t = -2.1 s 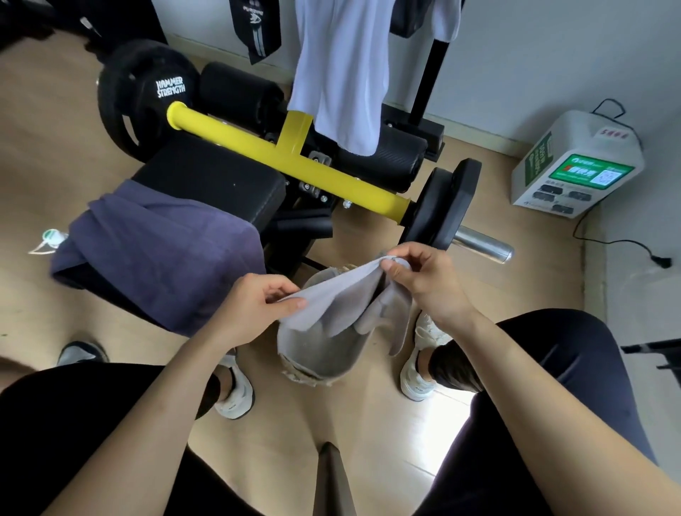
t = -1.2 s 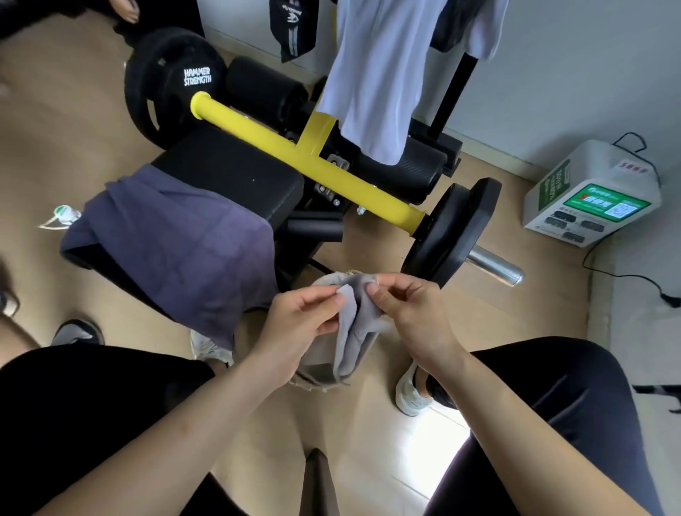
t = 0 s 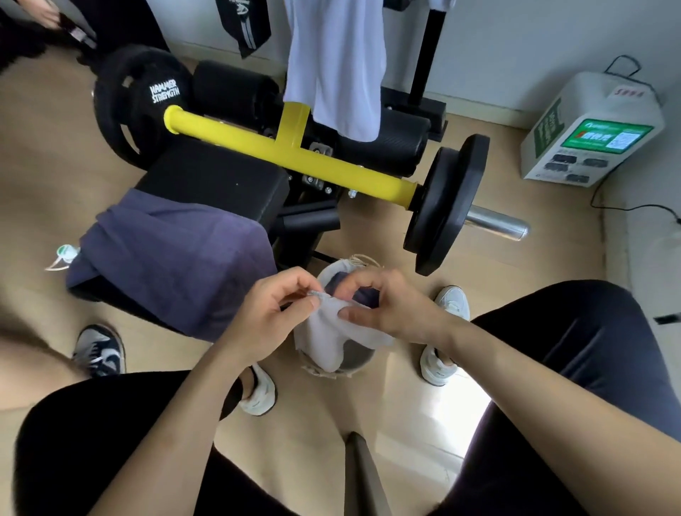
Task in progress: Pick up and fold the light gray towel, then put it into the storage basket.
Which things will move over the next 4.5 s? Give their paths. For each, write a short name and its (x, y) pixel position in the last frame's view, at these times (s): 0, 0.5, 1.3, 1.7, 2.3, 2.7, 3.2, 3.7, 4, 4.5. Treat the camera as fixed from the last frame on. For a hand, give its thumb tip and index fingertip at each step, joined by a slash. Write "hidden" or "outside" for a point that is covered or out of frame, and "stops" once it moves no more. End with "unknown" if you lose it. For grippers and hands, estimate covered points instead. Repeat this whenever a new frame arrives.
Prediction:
light gray towel: (332, 328) (326, 322) (339, 280) (352, 274) (362, 277) (360, 305) (352, 286) (355, 304) (354, 322) (360, 314)
left hand: (317, 296)/(323, 298) (285, 281)/(293, 283) (241, 255)/(245, 252) (263, 263)/(271, 263) (295, 270)/(298, 263) (344, 286)/(344, 280) (356, 293)/(363, 281) (334, 292)/(333, 263) (342, 313)/(350, 299) (318, 319)/(338, 308)
right hand: (344, 311)/(341, 304) (364, 321)/(373, 311) (426, 256)/(427, 239) (443, 253)/(444, 254) (420, 246)/(421, 257) (376, 274)/(376, 284) (358, 300)/(364, 280) (378, 294)/(370, 288) (372, 303)/(366, 300) (386, 290)/(382, 289)

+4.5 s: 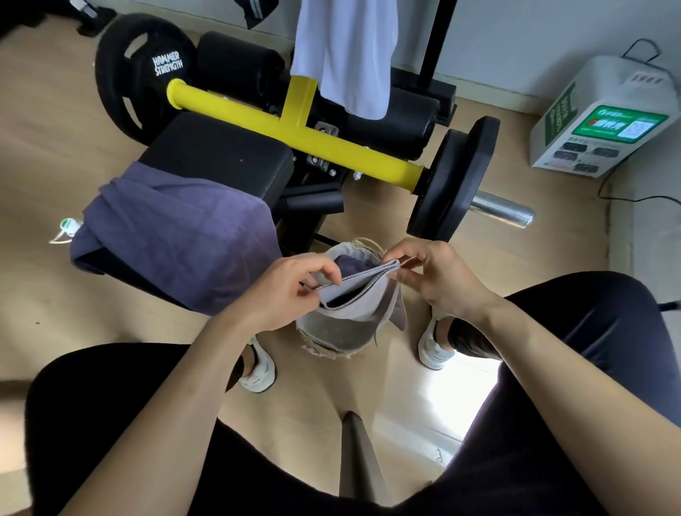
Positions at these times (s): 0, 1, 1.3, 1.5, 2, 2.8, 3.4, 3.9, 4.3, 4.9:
light gray towel: (362, 293) (363, 269) (349, 279) (349, 294) (372, 283) (394, 244) (369, 254) (359, 276) (370, 284) (371, 268)
left hand: (320, 296)/(340, 286) (324, 254)/(329, 234) (341, 257)/(342, 237) (338, 259)/(340, 240) (357, 285)/(352, 265) (315, 271)/(315, 265) (331, 254)/(331, 248) (346, 258)/(342, 256) (350, 265)/(362, 260) (337, 272)/(335, 253)
right hand: (389, 270)/(385, 268) (393, 270)/(391, 250) (355, 270)/(352, 251) (363, 265)/(358, 252) (388, 253)/(370, 247) (488, 201)/(476, 184) (408, 243)/(414, 193) (369, 266)/(361, 236) (363, 263)/(369, 243) (400, 248)/(398, 234)

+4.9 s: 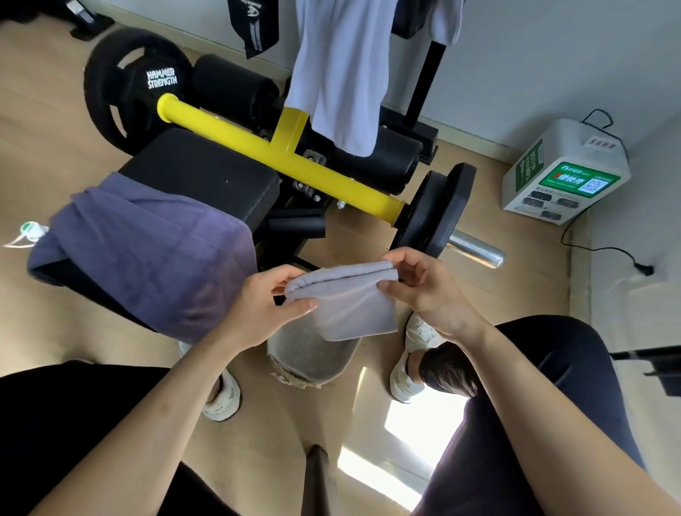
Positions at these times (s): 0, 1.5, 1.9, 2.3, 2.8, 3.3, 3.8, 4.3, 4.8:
light gray towel: (349, 300) (350, 298) (351, 292) (377, 275) (353, 287) (351, 288) (339, 295) (323, 314) (322, 324)
left hand: (315, 302)/(314, 283) (331, 311)/(344, 284) (334, 321)/(327, 270) (286, 274)/(289, 254) (315, 295)/(319, 263) (292, 267)/(308, 254) (326, 305)/(328, 286) (305, 308)/(285, 295) (306, 320)/(299, 311)
right hand: (378, 283)/(377, 269) (361, 282)/(354, 279) (381, 261)/(374, 268) (414, 256)/(410, 260) (391, 267)/(388, 268) (388, 271)/(384, 256) (376, 285)/(372, 254) (347, 322)/(348, 295) (337, 330)/(339, 316)

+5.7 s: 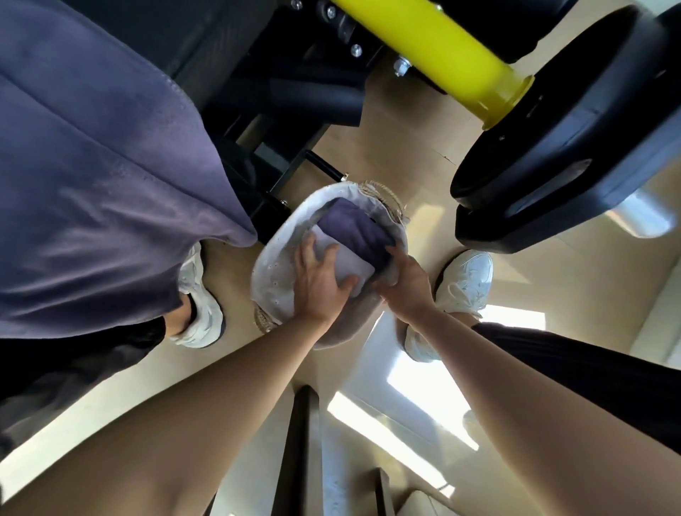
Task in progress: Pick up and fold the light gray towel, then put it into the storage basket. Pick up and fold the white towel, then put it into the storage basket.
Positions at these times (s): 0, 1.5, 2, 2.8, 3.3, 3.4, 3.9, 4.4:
left hand: (357, 278)/(336, 248) (185, 183)/(153, 128) outside unknown

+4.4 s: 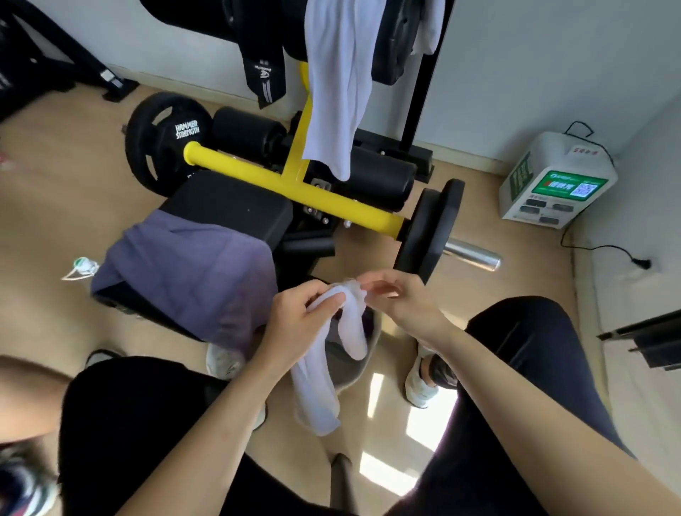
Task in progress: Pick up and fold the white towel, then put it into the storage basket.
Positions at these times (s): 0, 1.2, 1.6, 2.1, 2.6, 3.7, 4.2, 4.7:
white towel: (325, 351) (304, 315) (327, 310) (344, 342) (368, 299) (350, 319) (352, 322) (347, 329)
left hand: (339, 298)/(334, 309) (268, 273)/(267, 296) (260, 268)/(263, 288) (342, 309)/(345, 316) (311, 307)/(317, 299) (313, 303)/(321, 294) (324, 290)/(327, 291) (342, 307)/(346, 300)
right hand: (366, 299)/(360, 285) (396, 303)/(385, 300) (390, 293)/(391, 290) (351, 316)/(350, 314) (398, 266)/(397, 268) (372, 286)/(373, 292) (372, 287)/(383, 282) (361, 297)/(354, 295)

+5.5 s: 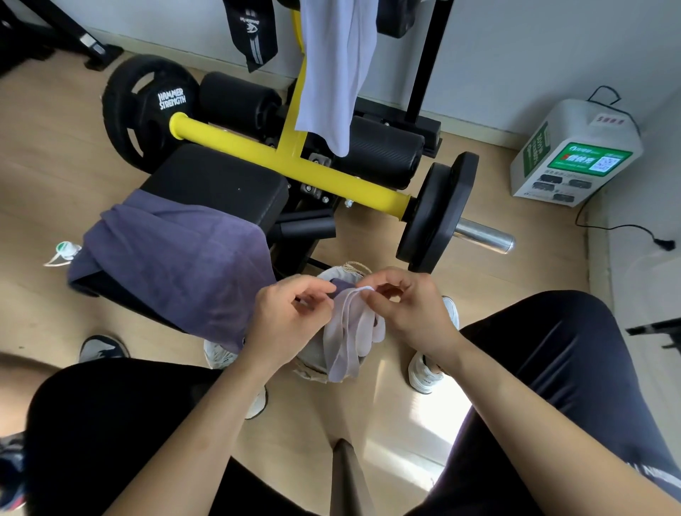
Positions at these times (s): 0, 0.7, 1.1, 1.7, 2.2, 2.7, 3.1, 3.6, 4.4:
white towel: (353, 328) (364, 316) (377, 293) (336, 285) (347, 293) (348, 304) (348, 305) (356, 313) (333, 324)
left hand: (325, 302)/(332, 289) (332, 310)/(329, 317) (305, 307)/(314, 301) (265, 255)/(271, 263) (329, 283)/(329, 278) (346, 286)/(350, 281) (340, 298)/(369, 293) (339, 323)/(341, 280) (333, 290)/(334, 276)
right hand: (367, 291)/(359, 291) (406, 253)/(397, 255) (449, 232)/(440, 231) (438, 247)/(433, 248) (379, 277)/(374, 272) (371, 281)/(367, 276) (352, 302)/(358, 284) (380, 288)/(379, 281) (353, 303)/(348, 277)

